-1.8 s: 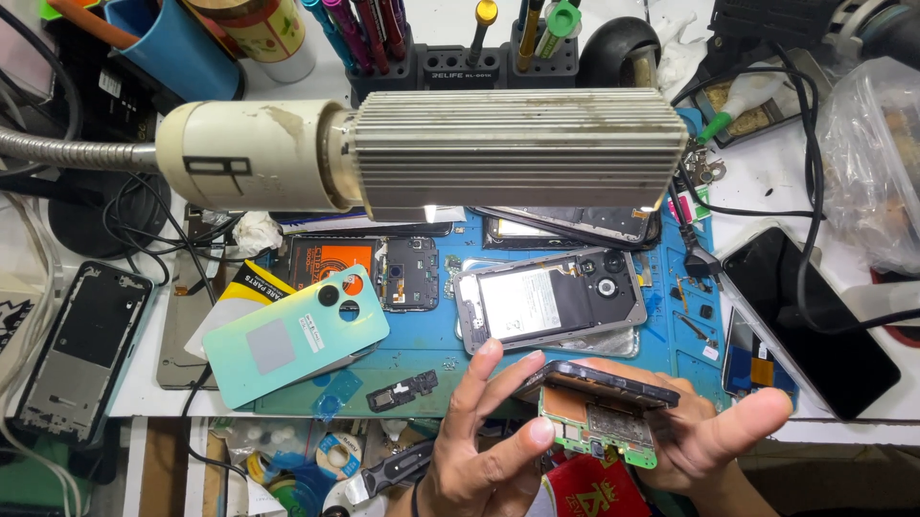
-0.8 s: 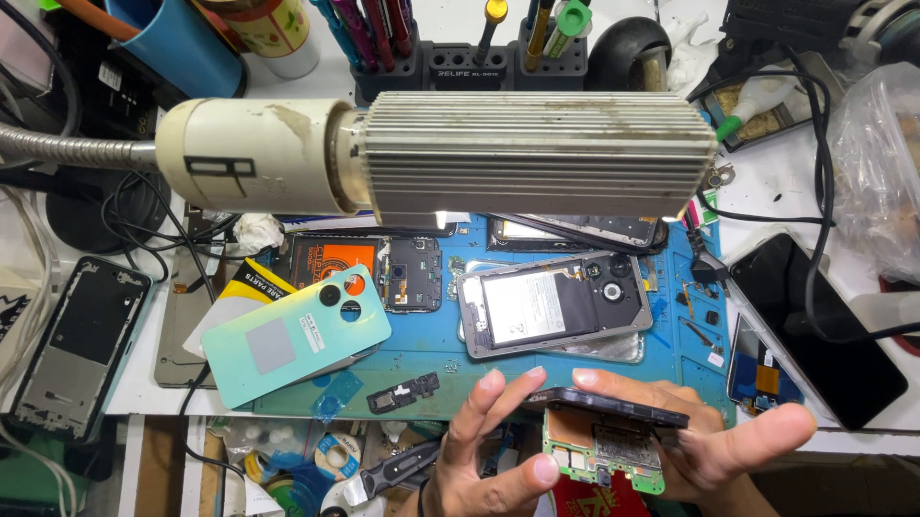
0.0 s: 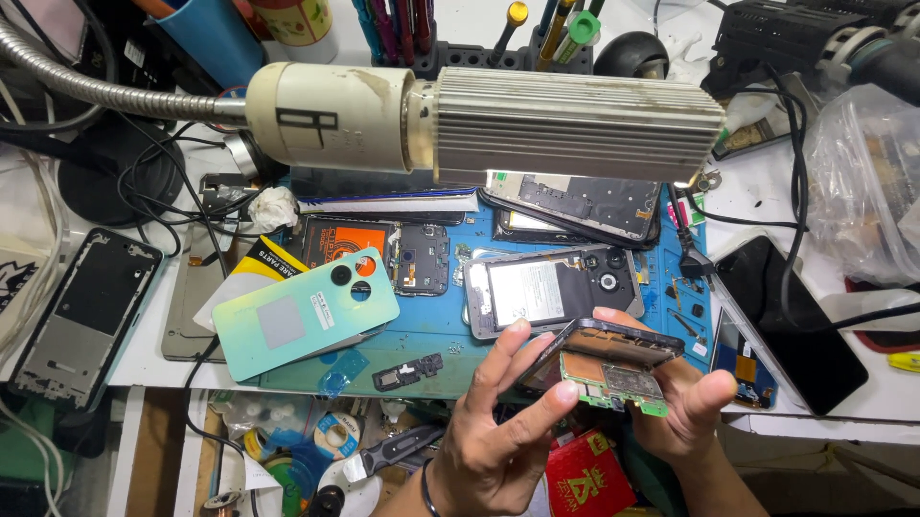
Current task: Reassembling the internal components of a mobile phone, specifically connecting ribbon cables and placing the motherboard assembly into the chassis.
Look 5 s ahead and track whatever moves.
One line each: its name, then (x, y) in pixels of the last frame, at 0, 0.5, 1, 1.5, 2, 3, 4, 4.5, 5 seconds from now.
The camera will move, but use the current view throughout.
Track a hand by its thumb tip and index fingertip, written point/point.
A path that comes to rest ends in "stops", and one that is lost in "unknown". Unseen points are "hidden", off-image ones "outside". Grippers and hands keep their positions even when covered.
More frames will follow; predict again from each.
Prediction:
opened black phone with green motherboard: (607, 365) (599, 358) (592, 369) (591, 365) (587, 368) (600, 399) (599, 404) (599, 409) (592, 425)
curved metal tweezers: hidden hidden hidden hidden (325, 353) (482, 373) (507, 395) (488, 388) (458, 428)
mint green phone back cover: (306, 313) (306, 313) (306, 313) (296, 307) (285, 296) (298, 292) stops
left hand: (537, 421)/(568, 389) (521, 420)/(558, 385) (488, 425)/(524, 395) (323, 374)/(321, 362) (319, 358)/(305, 357) (460, 390)/(472, 370) (492, 466)/(492, 395) (446, 390)/(473, 384) (424, 450)/(442, 418)
right hand: (732, 382)/(600, 319) (626, 378)/(695, 386) (625, 380)/(683, 396) (631, 367)/(683, 386) (625, 378)/(668, 382) (646, 423)/(593, 360) (648, 445)/(591, 362) (648, 444)/(593, 367) (640, 471)/(593, 398)

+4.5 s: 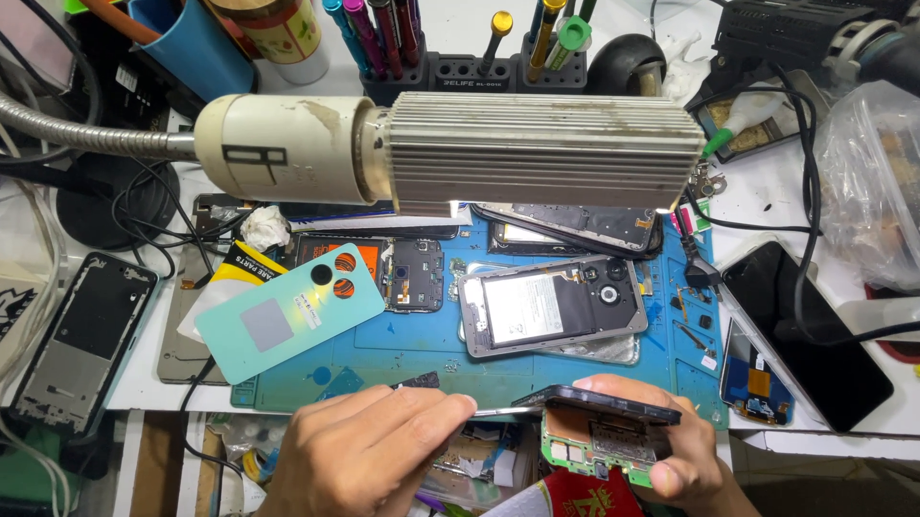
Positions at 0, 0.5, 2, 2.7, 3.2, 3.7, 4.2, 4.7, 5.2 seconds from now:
opened black phone with green motherboard: (604, 428) (595, 448) (528, 460) stops
curved metal tweezers: (482, 414) (453, 454) (425, 442) (428, 438) stops
left hand: (438, 416)/(466, 408) (418, 476)/(436, 443) (403, 470)/(405, 445) (404, 466)/(410, 443) (399, 467)/(411, 443) (406, 465)/(411, 443) (408, 461)/(413, 443) stops
right hand: (655, 467)/(598, 383) (645, 500)/(597, 418) outside/(545, 418) outside/(544, 420) outside/(548, 414) outside/(550, 415) outside/(541, 434) outside/(538, 440) outside/(512, 496)

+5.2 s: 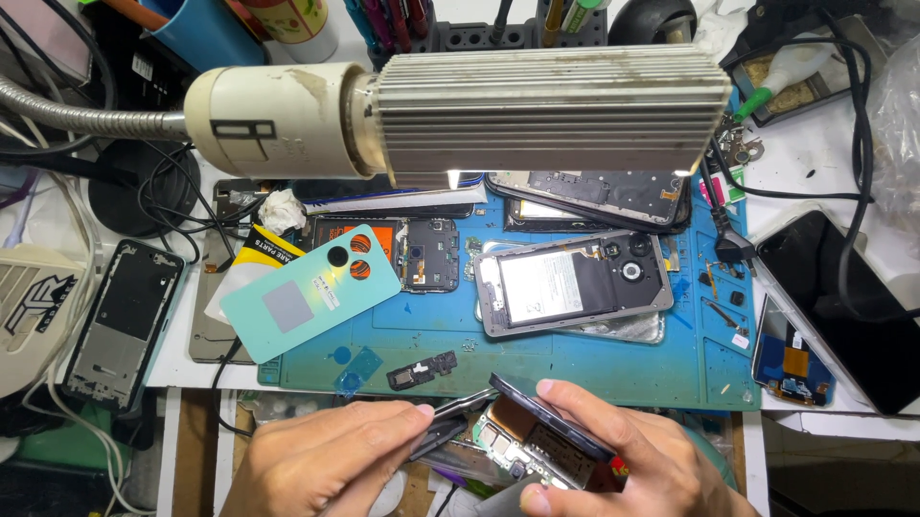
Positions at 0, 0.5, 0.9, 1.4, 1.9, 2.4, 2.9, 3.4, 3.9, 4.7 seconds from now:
right hand: (537, 500)/(525, 474) (537, 498)/(565, 387) (536, 495)/(563, 405) (537, 492)/(567, 391) (537, 492)/(566, 393) (535, 491)/(552, 426) (535, 491)/(566, 394) (536, 490)/(567, 396) (537, 491)/(554, 422) (537, 491)/(557, 417)

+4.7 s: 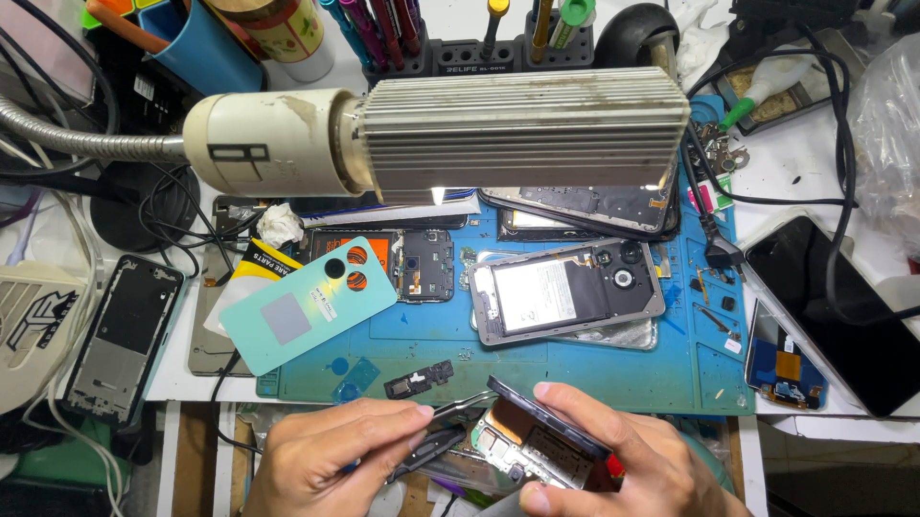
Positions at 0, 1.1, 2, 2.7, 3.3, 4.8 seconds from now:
opened black phone with green motherboard: (540, 435) (541, 434) (542, 434) (542, 434) (596, 386) outside
curved metal tweezers: (437, 414) (437, 412) (438, 413) (438, 414) (411, 433) (462, 445)
left hand: (419, 437)/(429, 415) (420, 437)/(428, 415) (420, 439)/(428, 416) (418, 437)/(429, 417) (439, 441)/(444, 406) (504, 465)/(496, 417)
right hand: (532, 497)/(550, 423) (533, 495)/(558, 404) (533, 495)/(559, 409) (532, 496)/(561, 403) (641, 386)/(673, 309) (654, 496)/(658, 354)

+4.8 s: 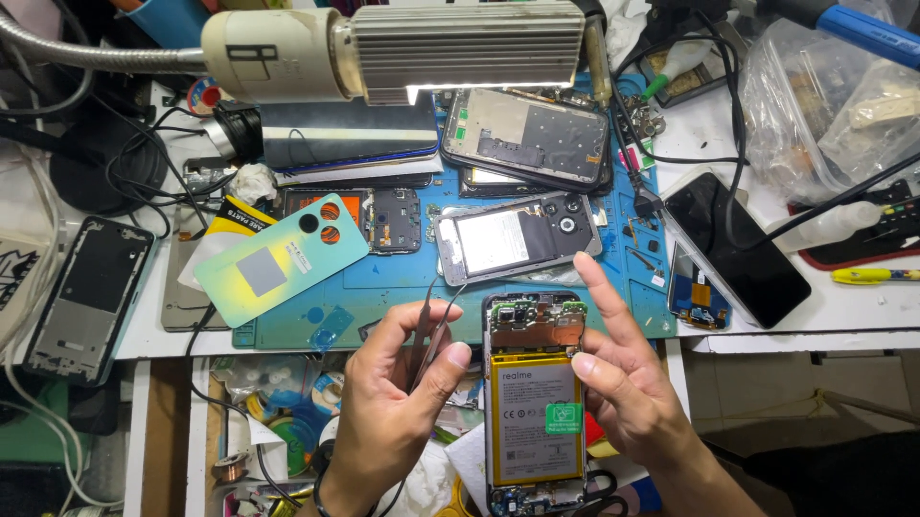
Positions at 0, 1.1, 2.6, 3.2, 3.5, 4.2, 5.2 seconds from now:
opened black phone with green motherboard: (536, 402) (524, 492) (524, 486) stops
curved metal tweezers: (428, 340) (412, 403) (419, 403) stops
left hand: (464, 351)/(457, 319) (457, 403)/(472, 389) (466, 405)/(477, 394) (467, 412)/(478, 401) stops
right hand: (581, 356)/(586, 259) (561, 441)/(558, 330) (560, 438)/(574, 323) (554, 440)/(564, 336) (551, 439)/(541, 356) stops

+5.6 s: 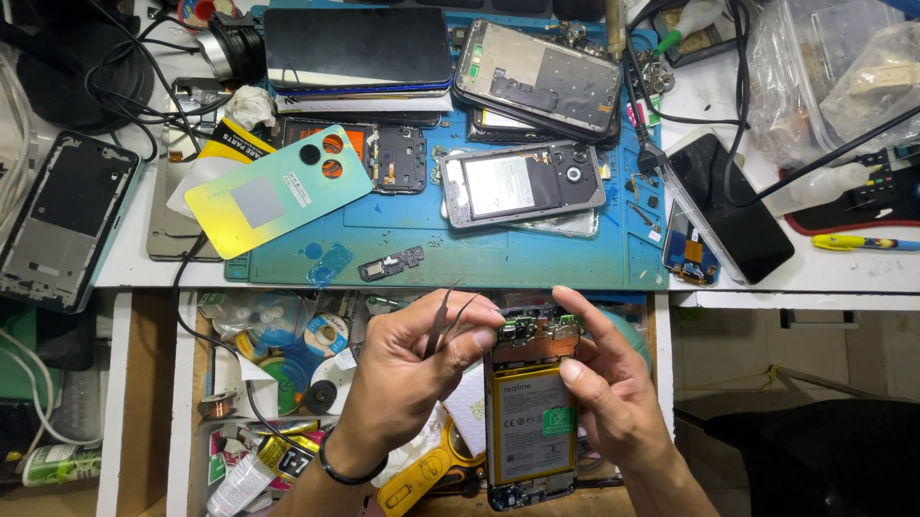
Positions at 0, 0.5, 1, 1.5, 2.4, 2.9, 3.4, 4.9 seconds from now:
opened black phone with green motherboard: (532, 405) (536, 408) (533, 409) (540, 394) (552, 397) (556, 409) (546, 319) (549, 286)
curved metal tweezers: (437, 327) (438, 324) (437, 332) (421, 322) (418, 381) (450, 375) (464, 276) (422, 259)
left hand: (487, 336)/(497, 325) (487, 332)/(495, 323) (487, 345)/(496, 330) (411, 343)/(431, 281) (395, 396)/(423, 360) (427, 388)/(435, 363) (436, 309)/(446, 281) (395, 275)/(410, 255)
right hand: (568, 364)/(561, 292) (569, 366)/(557, 290) (569, 372)/(559, 308) (577, 375)/(578, 318) (570, 426)/(588, 418) (581, 433)/(542, 371) (564, 354)/(538, 292) (589, 280)/(605, 223)

